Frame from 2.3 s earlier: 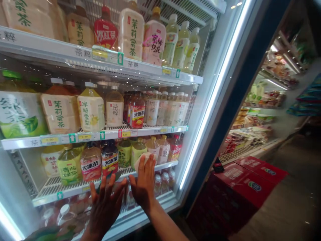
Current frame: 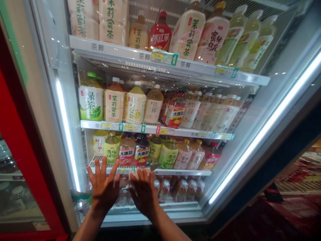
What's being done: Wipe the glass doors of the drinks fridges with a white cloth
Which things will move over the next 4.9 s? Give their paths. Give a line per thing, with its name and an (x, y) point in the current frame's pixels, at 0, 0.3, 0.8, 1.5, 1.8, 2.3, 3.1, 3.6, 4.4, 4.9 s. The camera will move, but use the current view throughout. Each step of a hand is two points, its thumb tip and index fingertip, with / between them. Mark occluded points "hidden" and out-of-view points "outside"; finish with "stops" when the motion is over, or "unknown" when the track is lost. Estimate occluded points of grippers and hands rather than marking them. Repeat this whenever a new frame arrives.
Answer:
white cloth: (141, 175) (131, 148) (133, 148) (158, 84) (176, 80) (182, 120) (156, 142) (148, 126) (135, 116) (125, 110)
left hand: (117, 174)/(118, 163) (120, 180)/(119, 171) (134, 163)/(137, 146) (162, 123)/(175, 95) (177, 126)/(188, 91) (178, 134)/(197, 101) (155, 153)/(168, 126) (158, 147)/(161, 121) (146, 142)/(152, 120) (145, 137)/(145, 112)
right hand: (132, 184)/(130, 171) (122, 167)/(121, 150) (153, 158)/(143, 147) (184, 138)/(186, 118) (184, 137)/(189, 114) unknown

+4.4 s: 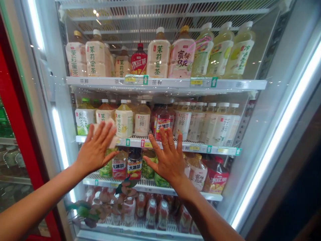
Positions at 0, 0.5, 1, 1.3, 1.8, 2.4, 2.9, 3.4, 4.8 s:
white cloth: (106, 135) (95, 130) (112, 154) (103, 138) (127, 157) (107, 162) (99, 134) (125, 148) (102, 163)
left hand: (120, 157)/(118, 137) (119, 152)/(112, 131) (123, 170)/(118, 148) (122, 160)/(115, 139) (135, 175)/(134, 154) (117, 174)/(116, 154) (115, 161)/(107, 140) (134, 170)/(132, 149) (112, 166)/(113, 145)

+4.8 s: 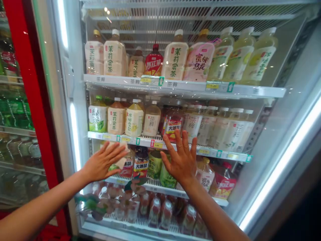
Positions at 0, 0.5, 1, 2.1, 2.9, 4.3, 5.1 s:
white cloth: (116, 158) (116, 126) (135, 108) (110, 137) (140, 139) (145, 146) (169, 138)
left hand: (124, 162)/(128, 142) (129, 149)/(125, 128) (150, 140)/(144, 116) (123, 156)/(118, 134) (146, 160)/(150, 140) (153, 162)/(152, 142) (162, 152)/(171, 132)

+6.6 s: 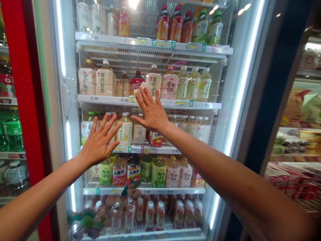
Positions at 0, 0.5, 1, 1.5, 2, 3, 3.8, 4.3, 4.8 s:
white cloth: (142, 94) (167, 113) (174, 127) (178, 119) (164, 138) (163, 157) (166, 151) (164, 145) (167, 147)
left hand: (119, 139)/(121, 122) (141, 138)/(147, 123) (162, 139)/(171, 123) (150, 147)/(156, 134) (147, 156)/(151, 143) stops
right hand: (126, 130)/(127, 105) (158, 131)/(164, 106) (169, 147)/(167, 124) (159, 145)/(170, 123) (150, 153)/(159, 139) (147, 168)/(158, 151) (147, 165)/(159, 150) (145, 157)/(158, 141) (148, 160)/(161, 145)

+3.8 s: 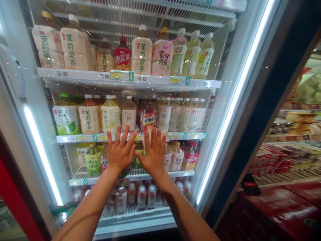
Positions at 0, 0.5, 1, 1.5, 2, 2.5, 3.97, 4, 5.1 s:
white cloth: (155, 138) (153, 132) (157, 134) (168, 138) (178, 131) (183, 127) (181, 141) (184, 135) (150, 125)
left hand: (134, 145)/(136, 131) (134, 145)/(137, 131) (134, 145)/(137, 131) (142, 146)/(147, 132) (157, 145)/(165, 132) (157, 145)/(166, 132) (157, 146)/(166, 133) (157, 146)/(166, 133) (114, 148)/(117, 134)
right hand: (134, 155)/(146, 138) (132, 146)/(145, 127) (135, 150)/(149, 131) (147, 151)/(161, 134) (162, 141)/(173, 126) (163, 135)/(180, 120) (162, 148)/(178, 134) (163, 142)/(180, 128) (130, 136)/(141, 118)

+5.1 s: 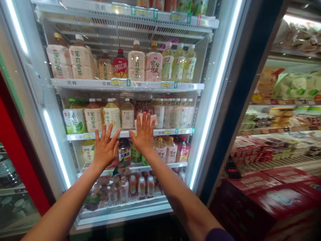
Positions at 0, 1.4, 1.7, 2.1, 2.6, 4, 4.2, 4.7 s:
white cloth: (145, 122) (124, 143) (126, 121) (120, 127) (132, 126) (165, 154) (168, 133) (166, 139)
left hand: (117, 142)/(120, 130) (107, 147)/(107, 134) (106, 146)/(107, 134) (106, 146)/(106, 134) (112, 147)/(113, 135) (145, 152)/(152, 142) stops
right hand: (130, 132)/(138, 117) (110, 151)/(113, 136) (112, 133)/(116, 117) (107, 138)/(110, 122) (116, 139)/(121, 123) (151, 156)/(161, 146) (154, 140)/(165, 128) (152, 146)/(161, 135)

